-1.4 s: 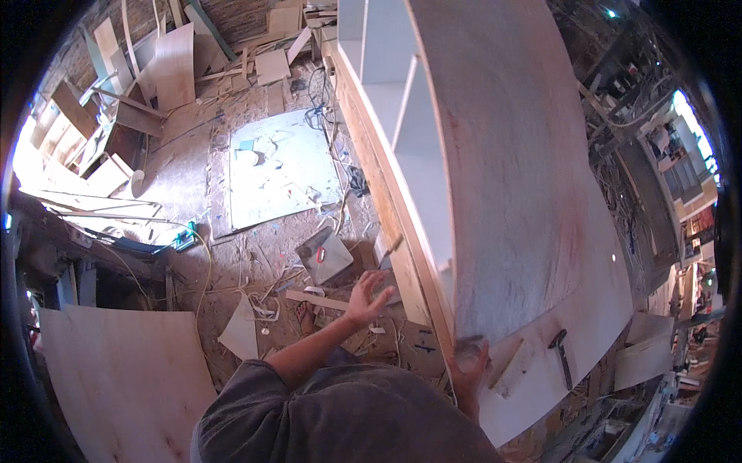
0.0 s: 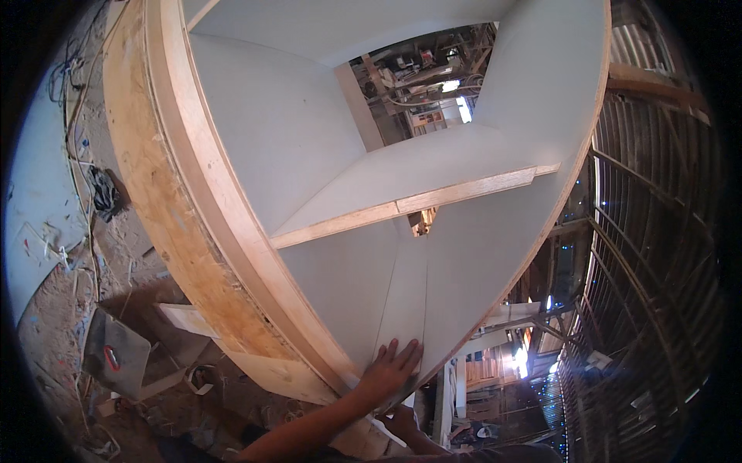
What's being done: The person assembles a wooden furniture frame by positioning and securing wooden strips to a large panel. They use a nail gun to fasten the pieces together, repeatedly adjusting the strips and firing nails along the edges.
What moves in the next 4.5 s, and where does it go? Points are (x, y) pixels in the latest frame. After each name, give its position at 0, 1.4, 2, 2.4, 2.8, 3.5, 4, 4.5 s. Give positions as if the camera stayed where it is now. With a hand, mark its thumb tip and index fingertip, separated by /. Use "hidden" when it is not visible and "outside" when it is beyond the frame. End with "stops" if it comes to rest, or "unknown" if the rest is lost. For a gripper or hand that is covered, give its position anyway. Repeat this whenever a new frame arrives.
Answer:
short rectangular wooden block: (396, 379) (396, 379) (396, 379) (396, 379) (396, 379) (432, 347) (440, 299) (491, 374)
left hand: (411, 374)/(419, 347) (371, 373)/(393, 346) (391, 385)/(386, 348) (370, 380)/(361, 358) (374, 383)/(370, 364) (384, 378)/(375, 343) (369, 385)/(363, 353) (379, 366)/(373, 334)
right hand: (374, 416)/(383, 410) (365, 412)/(375, 389) (354, 410)/(365, 389) (351, 407)/(360, 388) (353, 412)/(362, 390) (434, 346)/(431, 337) (404, 280)/(350, 249) (487, 378)/(471, 351)

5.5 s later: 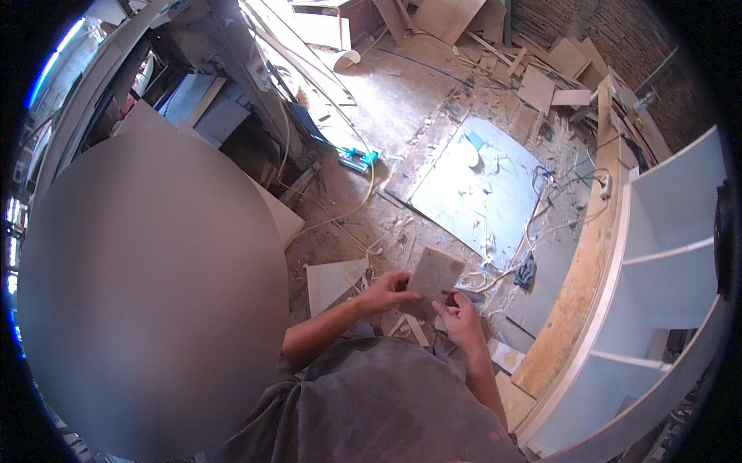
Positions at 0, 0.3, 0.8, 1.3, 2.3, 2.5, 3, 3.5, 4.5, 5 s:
short rectangular wooden block: (432, 282) (351, 211) (333, 262) (388, 209) (445, 127) (443, 123) (455, 107) (449, 111) (505, 136) (553, 214)
teal pneumatic nail gun: (357, 160) (357, 160) (357, 160) (357, 160) (357, 160) (357, 160) (360, 160) (361, 159) (410, 109) (369, 146)
left hand: (418, 298)/(424, 286) (345, 230)/(340, 223) (334, 263)/(323, 269) (380, 212)/(374, 226) (445, 122)/(450, 131) (441, 117)/(448, 129) (445, 93)/(463, 112) (441, 99)/(458, 115) (492, 137)/(502, 138) (537, 209)/(552, 213)
right hand: (437, 304)/(447, 290) (457, 279)/(463, 266) (506, 168)/(506, 162) (431, 68)/(426, 64) (384, 68)/(382, 68) (381, 102)/(377, 104) (367, 155)/(361, 161) (365, 151)/(364, 154) (387, 118)/(391, 128) (356, 156)/(352, 166)

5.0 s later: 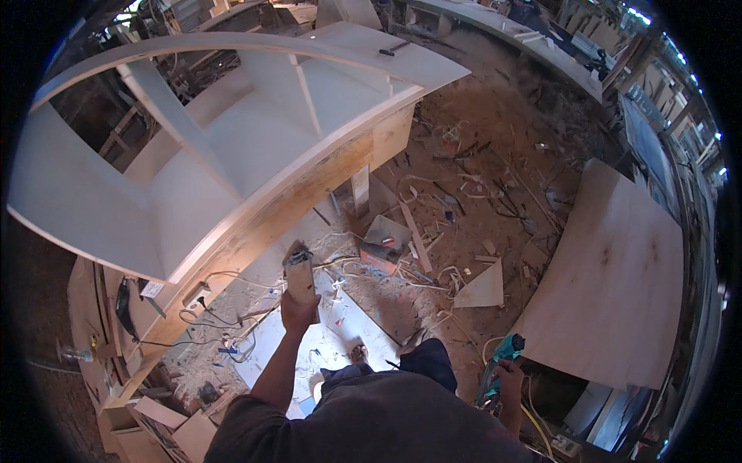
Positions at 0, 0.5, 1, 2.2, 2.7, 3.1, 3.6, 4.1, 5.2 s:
short rectangular wooden block: (301, 287) (333, 203) (275, 140) hidden hidden hidden hidden hidden hidden
teal pneumatic nail gun: (500, 368) (531, 290) (539, 202) (409, 70) stops
left hand: (317, 300)/(293, 292) (339, 218)/(308, 221) (271, 158)/(249, 171) (412, 102)/(398, 98) stops
right hand: (498, 368)/(499, 361) (527, 296)/(526, 292) (537, 206)/(536, 203) (412, 79)/(408, 80) (421, 102)/(413, 92) (416, 100)/(409, 92) (416, 98)/(410, 92) (418, 99)/(411, 91) (414, 93)/(405, 84)

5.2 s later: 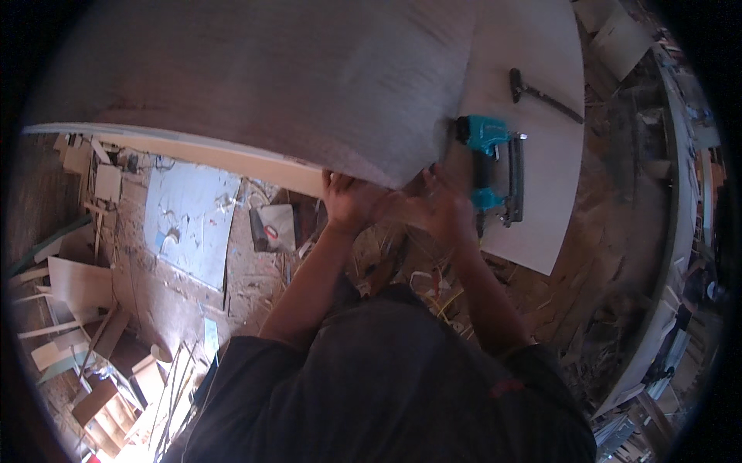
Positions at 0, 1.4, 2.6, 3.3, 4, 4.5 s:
left hand: (392, 191)/(372, 166) (408, 189)/(392, 154) (399, 188)/(383, 161) (399, 190)/(389, 158) (398, 187)/(389, 152) (398, 181)/(388, 157)
right hand: (415, 199)/(427, 170) (446, 207)/(453, 189) (424, 214)/(429, 191) (429, 219)/(432, 194) (428, 213)/(434, 188) (419, 204)/(422, 182)

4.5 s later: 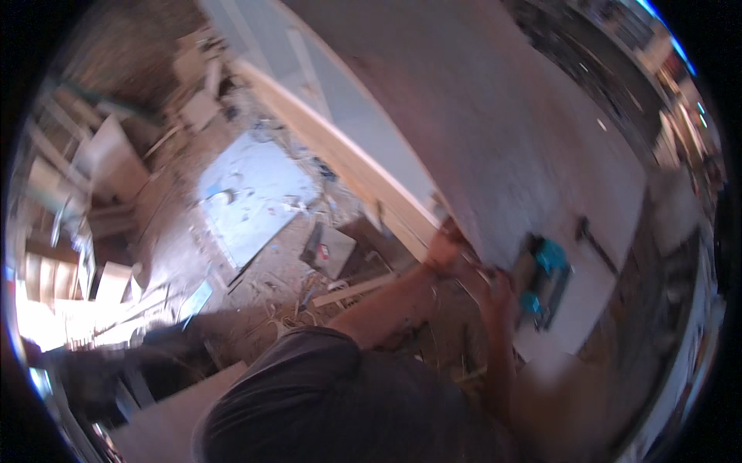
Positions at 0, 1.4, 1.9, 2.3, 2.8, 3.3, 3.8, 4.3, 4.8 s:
long plywood strip: (354, 291) (354, 291) (353, 293) (337, 312) (311, 319) (292, 285) (232, 214) (285, 147) (299, 90)
left hand: (480, 262)/(480, 242) (320, 357)/(309, 348) (317, 378)/(291, 365) (318, 374)/(293, 361) (260, 304)/(270, 302) (252, 276)/(268, 270) (242, 213)/(240, 208) (285, 135)/(282, 129) (315, 83)/(312, 79)
right hand: (486, 287)/(495, 272) (411, 325)/(414, 319) (374, 295)/(372, 287) (351, 319)/(353, 315) (316, 323)/(319, 314) (319, 305)/(323, 292) (372, 362)/(380, 365) (364, 376)/(374, 371) (469, 248)/(491, 218)

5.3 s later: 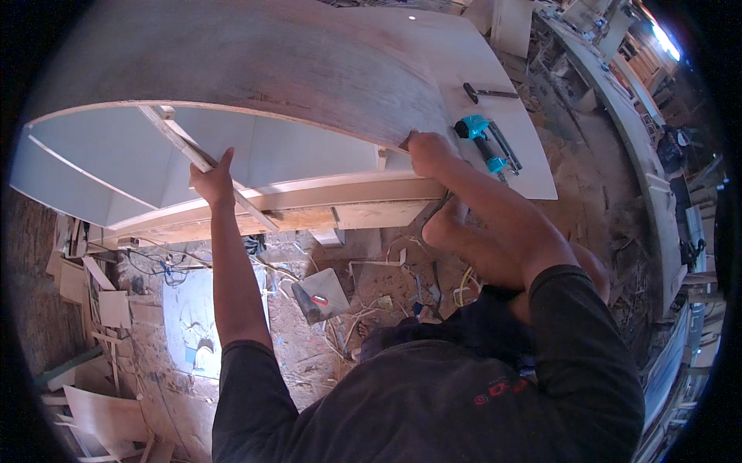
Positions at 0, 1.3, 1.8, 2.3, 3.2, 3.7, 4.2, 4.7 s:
long plywood strip: (211, 171) (216, 155) (186, 146) (138, 155) (153, 157) (157, 152) (161, 149) (140, 179)
left hand: (226, 152)/(210, 159) (223, 163)/(217, 169) (193, 141)/(186, 144) (156, 111)/(153, 118) (190, 129)/(169, 129) (188, 125)/(174, 126) (187, 127)/(170, 129) (180, 131)/(160, 144)
right hand: (416, 158)/(416, 145) (427, 152)/(429, 139) (428, 159)/(428, 142) (428, 161)/(425, 140) (396, 157)/(384, 112) (394, 153)/(380, 109) (392, 154)/(382, 111) (496, 147)/(502, 142)

